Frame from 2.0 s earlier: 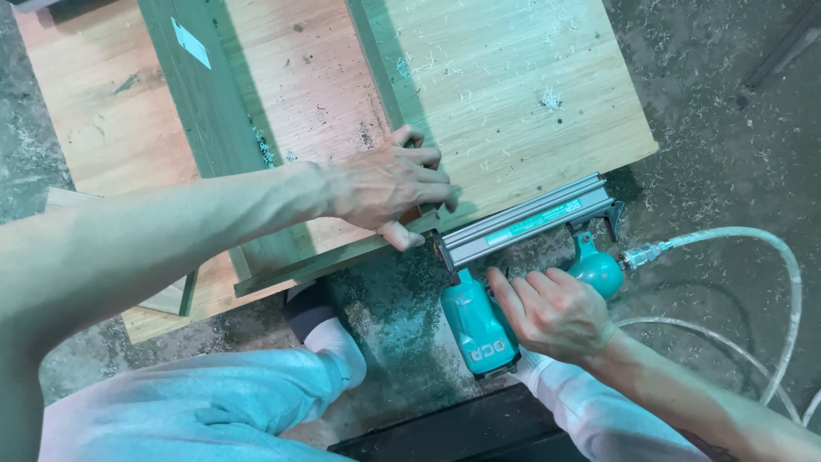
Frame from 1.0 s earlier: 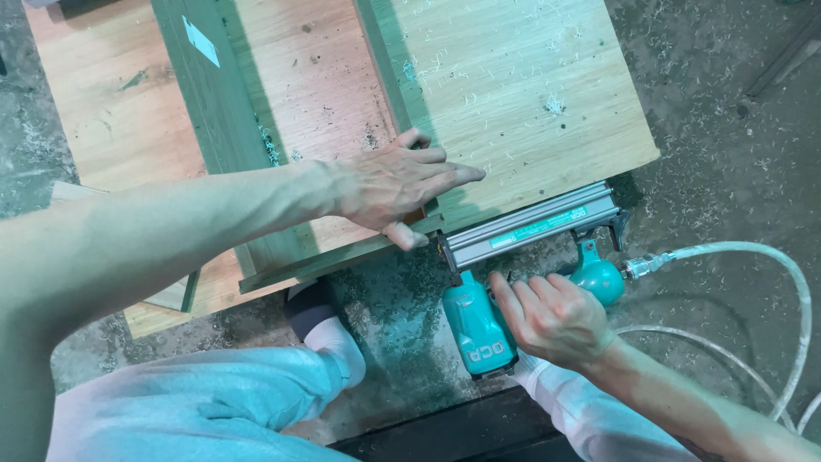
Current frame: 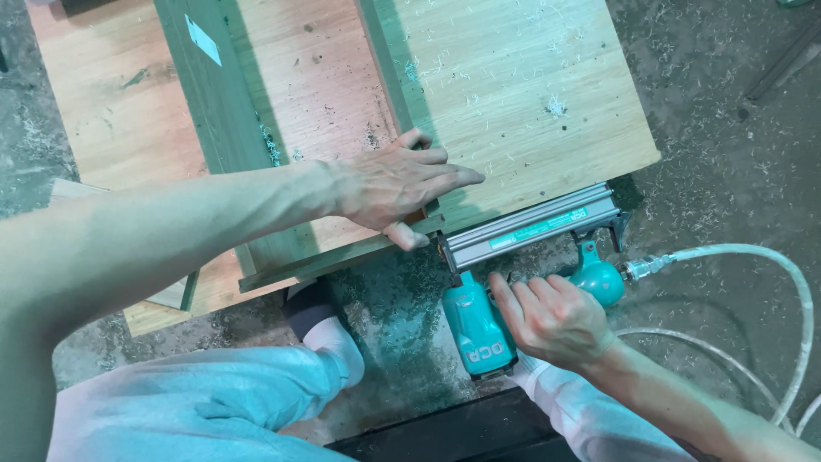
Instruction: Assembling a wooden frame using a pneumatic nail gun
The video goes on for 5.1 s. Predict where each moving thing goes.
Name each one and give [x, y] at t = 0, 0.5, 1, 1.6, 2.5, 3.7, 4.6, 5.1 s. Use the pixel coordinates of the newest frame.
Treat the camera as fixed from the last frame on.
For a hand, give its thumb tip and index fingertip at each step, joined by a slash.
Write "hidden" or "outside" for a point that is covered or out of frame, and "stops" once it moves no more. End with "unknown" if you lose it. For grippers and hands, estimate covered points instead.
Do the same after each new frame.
teal pneumatic nail gun: [523, 271] [523, 272] [522, 274] [522, 273] [545, 289] [576, 169] [565, 167] [565, 167]
left hand: [425, 239]/[478, 173] [423, 240]/[477, 175] [421, 236]/[476, 176] [420, 237]/[476, 176] [422, 224]/[464, 181] [429, 239]/[432, 218] [423, 245]/[427, 187] [425, 247]/[431, 187]
right hand: [506, 293]/[491, 270] [507, 291]/[493, 267] [502, 293]/[494, 273] [498, 290]/[495, 274] [537, 308]/[511, 279] [559, 181]/[546, 145] [419, 252]/[428, 213] [424, 240]/[425, 220]

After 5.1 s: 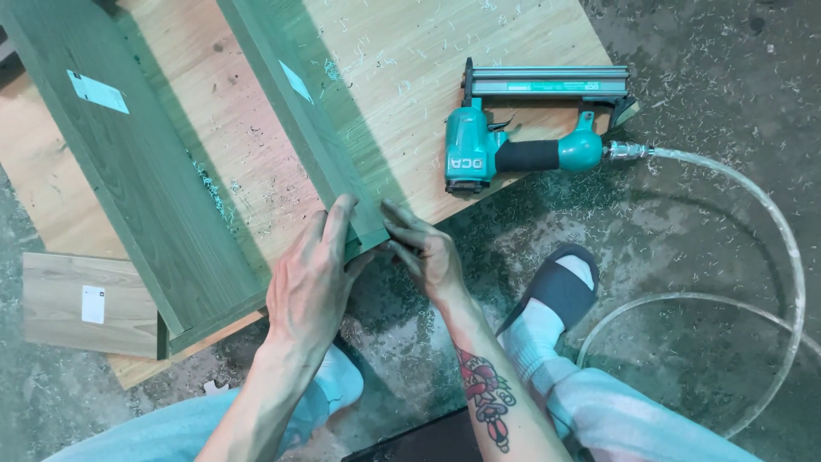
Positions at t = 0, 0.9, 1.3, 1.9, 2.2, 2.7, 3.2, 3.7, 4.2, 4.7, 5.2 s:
teal pneumatic nail gun: [526, 131] [526, 131] [526, 131] [525, 129] [523, 136] [496, 260] [466, 267] stops
left hand: [364, 259]/[350, 198] [369, 250]/[365, 226] [374, 245]/[366, 233] [372, 246]/[363, 236] [371, 244]/[362, 237] [369, 242]/[358, 234] [370, 239]/[361, 235] [371, 241]/[362, 235] stops
right hand: [383, 243]/[380, 222] [386, 240]/[383, 222] [385, 237]/[382, 218] [491, 179]/[475, 108] [494, 188]/[502, 127] [491, 296]/[463, 265] [461, 300]/[441, 278] [453, 295]/[434, 272] [456, 295]/[447, 282] [456, 294]/[445, 278] [456, 298]/[447, 286]

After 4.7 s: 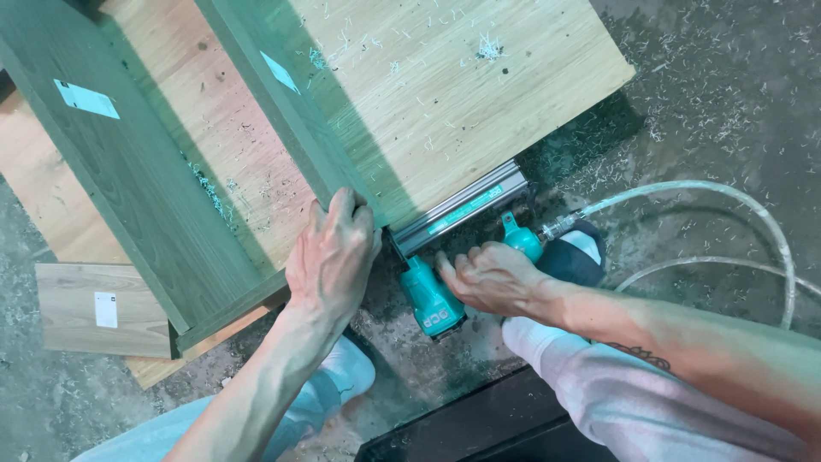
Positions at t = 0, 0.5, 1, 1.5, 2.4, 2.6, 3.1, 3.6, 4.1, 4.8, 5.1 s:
teal pneumatic nail gun: [467, 249] [467, 252] [469, 254] [469, 252] [493, 249] [528, 184] [507, 114] [501, 98] stops
dark wooden frame: [207, 155] [208, 155] [209, 154] [210, 155] [212, 155] [209, 154] [175, 192] [211, 197] [219, 163] [200, 166] [180, 185]
left hand: [372, 227]/[361, 223] [374, 228]/[363, 221] [373, 225]/[366, 222] [372, 227]/[366, 223] [368, 222]/[363, 218] [373, 226]/[372, 179] [145, 373]/[108, 317] [194, 298]/[176, 246] [297, 292]/[277, 204] [362, 240]/[349, 228] [352, 243]/[328, 204]
right hand: [459, 276]/[447, 261] [459, 280]/[450, 269] [460, 282]/[453, 271] [462, 278]/[457, 271] [492, 286]/[471, 262] [524, 244]/[492, 182] [508, 173]/[470, 110] [378, 149]/[404, 173] [455, 183]/[435, 186] [375, 231]/[376, 219] [476, 154]/[455, 133]

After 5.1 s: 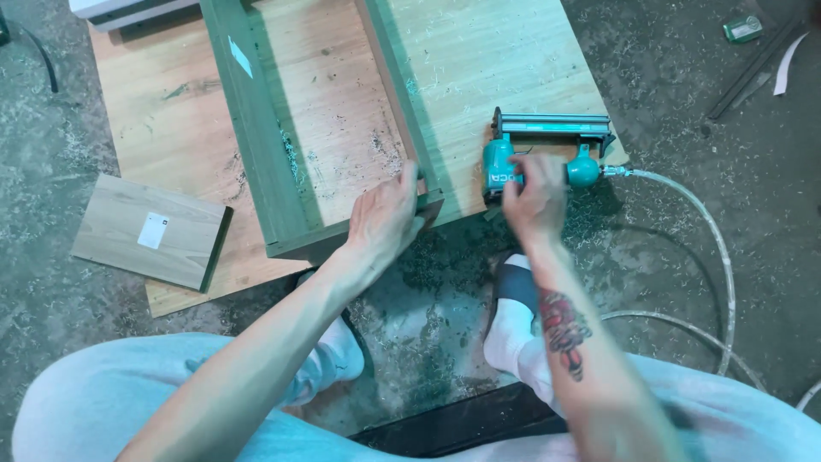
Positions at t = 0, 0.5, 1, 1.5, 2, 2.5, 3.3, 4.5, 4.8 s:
teal pneumatic nail gun: [541, 154] [538, 164] [535, 234] [512, 249] [512, 257] [567, 157] [539, 125] [546, 166] [532, 233]
dark wooden frame: [326, 123] [327, 122] [347, 116] [357, 110] [361, 103] [380, 103] [337, 131] [330, 130] [330, 138]
left hand: [420, 217]/[414, 179] [425, 217]/[434, 180] [422, 218]/[432, 181] [445, 207]/[442, 173] [453, 191]/[415, 179] [439, 226]/[428, 184] [428, 242]/[420, 190] [417, 218]/[426, 177] [413, 222]/[426, 176]
right hand: [516, 182]/[508, 162] [519, 197]/[518, 156] [528, 277]/[508, 230] [510, 294]/[485, 245] [506, 291]/[481, 255] [542, 202]/[539, 148] [443, 261]/[439, 210] [529, 195]/[532, 149] [530, 276]/[511, 229]

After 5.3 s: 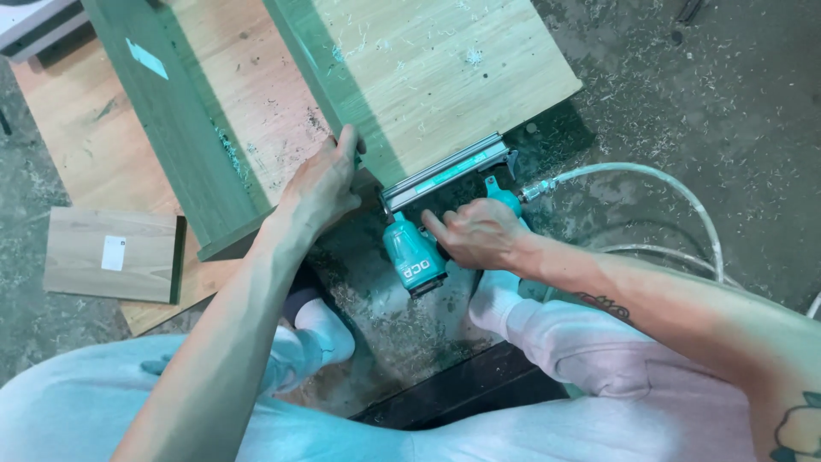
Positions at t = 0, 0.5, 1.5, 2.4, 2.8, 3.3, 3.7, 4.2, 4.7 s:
dark wooden frame: [241, 118] [246, 118] [240, 126] [238, 142] stops
left hand: [352, 203]/[355, 152] [354, 207]/[358, 157] [349, 208]/[360, 158] [335, 199]/[351, 129] [333, 202]/[350, 135] stops
right hand: [450, 236]/[423, 213] [449, 225]/[418, 203] [449, 221]/[420, 202] [444, 224]/[412, 205] [441, 221]/[411, 204] [439, 221]/[411, 204] [438, 220]/[415, 206] [438, 220]/[424, 207] [452, 223]/[420, 205]

